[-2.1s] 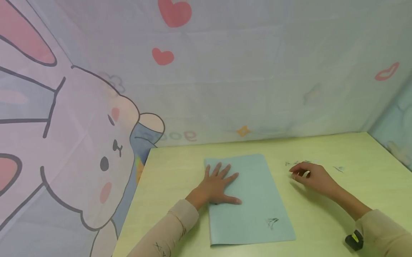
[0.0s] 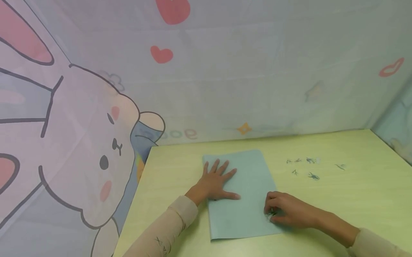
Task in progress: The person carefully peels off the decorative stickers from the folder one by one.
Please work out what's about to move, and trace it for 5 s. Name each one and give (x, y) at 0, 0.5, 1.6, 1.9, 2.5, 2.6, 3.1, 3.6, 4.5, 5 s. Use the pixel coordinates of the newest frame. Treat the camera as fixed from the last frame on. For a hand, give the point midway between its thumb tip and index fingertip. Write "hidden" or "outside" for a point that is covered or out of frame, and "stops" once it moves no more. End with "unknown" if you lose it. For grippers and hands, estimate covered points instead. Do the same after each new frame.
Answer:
long-leaved plant sticker: (270, 213) hidden (275, 188) (287, 164) (301, 157) (305, 155) (321, 158) (328, 170) (329, 169) (330, 173)
right hand: (262, 213) (262, 212) (271, 185) (284, 166) (296, 157) (300, 156) (315, 157) (321, 165) stops

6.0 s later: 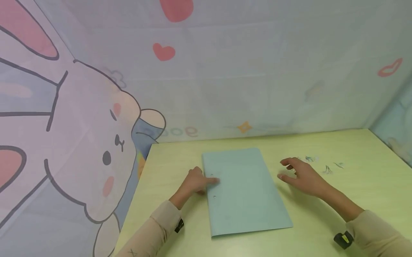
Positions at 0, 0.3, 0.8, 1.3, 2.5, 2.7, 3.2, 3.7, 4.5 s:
light blue folder: (245, 191) (245, 190) (244, 190) (239, 186) (240, 158) (247, 158) (258, 150) (252, 164) (243, 181)
thin green sprig sticker: hidden hidden hidden hidden hidden hidden (274, 117) (274, 133) (270, 157)
curved green leaf sticker: hidden hidden hidden hidden hidden hidden (264, 127) (263, 140) (258, 160)
orange flower sticker: hidden hidden hidden hidden hidden hidden (270, 131) (271, 146) (266, 169)
left hand: (210, 177) (211, 178) (208, 177) (206, 166) (243, 147) (250, 153) (260, 166) (260, 177) (250, 194)
right hand: (274, 167) (264, 173) (253, 188) (250, 187) (246, 163) (250, 161) (260, 157) (274, 155) (276, 180)

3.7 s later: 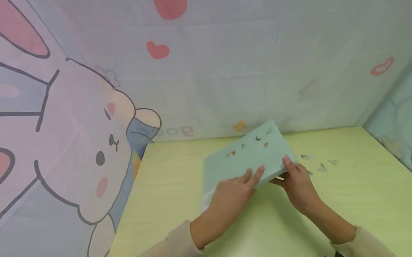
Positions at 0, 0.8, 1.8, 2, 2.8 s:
light blue folder: (248, 163) (239, 180) (238, 188) stops
thin green sprig sticker: (269, 131) (265, 156) (267, 167) stops
curved green leaf sticker: (258, 138) (254, 159) (256, 167) stops
orange flower sticker: (267, 144) (262, 167) (264, 179) stops
left hand: (255, 176) (246, 192) (247, 207) (247, 208) unknown
right hand: (269, 154) (271, 179) (272, 192) (272, 192) unknown

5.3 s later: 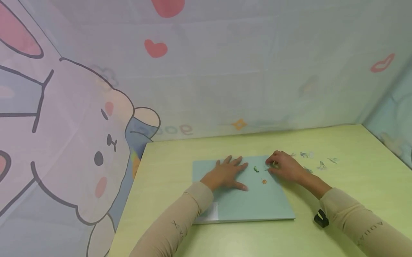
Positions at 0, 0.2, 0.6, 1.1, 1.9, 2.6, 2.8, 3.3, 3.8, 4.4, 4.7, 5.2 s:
thin green sprig sticker: (268, 168) (268, 169) (267, 168) (268, 168) (270, 166) (287, 153) (293, 152) (309, 154) (315, 153) (325, 165) (328, 168) (318, 175)
right hand: (262, 165) (262, 166) (262, 166) (262, 164) (264, 163) (283, 152) (289, 151) (303, 150) (308, 151) (317, 159) (319, 160) (316, 163)

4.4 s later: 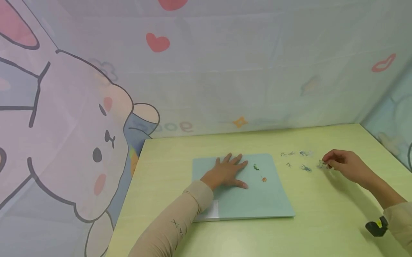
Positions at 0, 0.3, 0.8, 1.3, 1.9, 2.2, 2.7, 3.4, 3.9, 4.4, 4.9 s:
thin green sprig sticker: (324, 164) (327, 167) (317, 174) stops
curved green leaf sticker: (256, 167) (256, 167) (256, 167) (256, 167) (256, 167) (256, 167) (256, 167) (256, 168) (255, 164) (276, 159) (292, 161)
right hand: (317, 158) (319, 159) (315, 162) (295, 166) (264, 169) (258, 168) (251, 164) (252, 165) (252, 161) (271, 155) (286, 157)

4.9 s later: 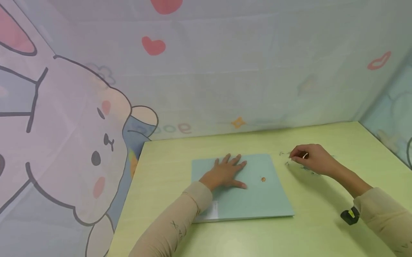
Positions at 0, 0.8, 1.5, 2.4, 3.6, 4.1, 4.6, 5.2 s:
curved green leaf sticker: (290, 161) (294, 174) (295, 175) hidden hidden hidden hidden (294, 176)
orange flower sticker: (263, 179) (263, 179) (263, 179) (263, 179) (262, 178) (263, 178) (262, 177) (283, 164)
right hand: (284, 157) (289, 171) (290, 170) (271, 164) (256, 176) (256, 175) (258, 172) (277, 161)

